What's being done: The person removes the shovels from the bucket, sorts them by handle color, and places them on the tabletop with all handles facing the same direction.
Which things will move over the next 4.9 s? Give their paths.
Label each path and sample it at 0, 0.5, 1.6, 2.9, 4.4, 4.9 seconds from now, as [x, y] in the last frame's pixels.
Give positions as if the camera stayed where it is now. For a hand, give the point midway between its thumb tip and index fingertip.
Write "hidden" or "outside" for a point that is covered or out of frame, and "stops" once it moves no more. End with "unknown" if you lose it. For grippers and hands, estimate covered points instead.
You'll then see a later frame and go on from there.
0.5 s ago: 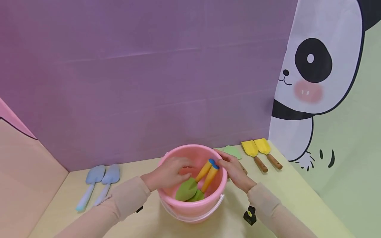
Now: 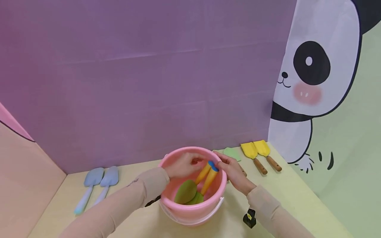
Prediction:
green shovel with yellow handle: [196, 182] [197, 184] [195, 192] [171, 186] [169, 187] [168, 179]
left hand: [201, 162] [205, 172] [205, 183] [167, 173] [163, 180] [158, 176]

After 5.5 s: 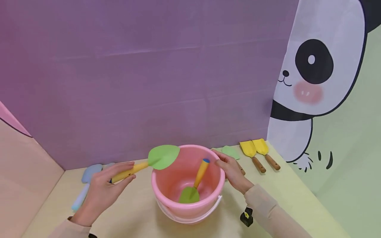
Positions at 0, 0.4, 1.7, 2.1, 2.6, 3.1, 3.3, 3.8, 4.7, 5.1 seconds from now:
green shovel with yellow handle: [146, 165] hidden [122, 182] [128, 181] [130, 179] [129, 180] [128, 180] [129, 181] [129, 181] [128, 174]
left hand: [131, 171] [120, 174] [120, 183] [124, 184] [124, 184] [124, 186] [123, 187] [124, 187] [123, 187] [121, 177]

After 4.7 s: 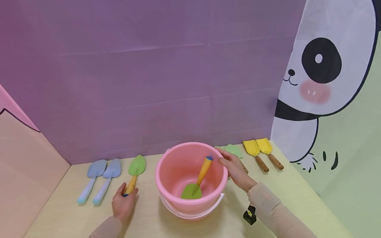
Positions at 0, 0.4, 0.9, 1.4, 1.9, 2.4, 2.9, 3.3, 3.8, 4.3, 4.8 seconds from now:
green shovel with yellow handle: [135, 177] [135, 167] stops
green shovel with yellow handle: [199, 181] [199, 181] [199, 181] [199, 181] [199, 181] [200, 182] [207, 192] [205, 193] [201, 188] [188, 181] [184, 175]
left hand: [127, 183] [126, 172] [140, 159] [173, 156] [195, 159] [202, 170] [207, 181] [205, 190] [202, 182] [189, 170] [180, 166]

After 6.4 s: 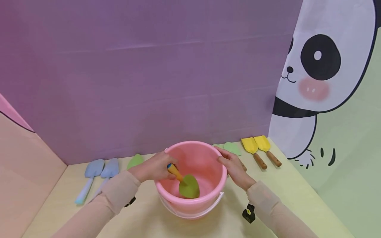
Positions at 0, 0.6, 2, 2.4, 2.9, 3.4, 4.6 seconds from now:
green shovel with yellow handle: [181, 178] [173, 165] [134, 147] [137, 154] [143, 164] [145, 170] [148, 172]
left hand: [173, 174] [160, 165] [121, 151] [126, 158] [135, 167] [138, 174] [141, 177]

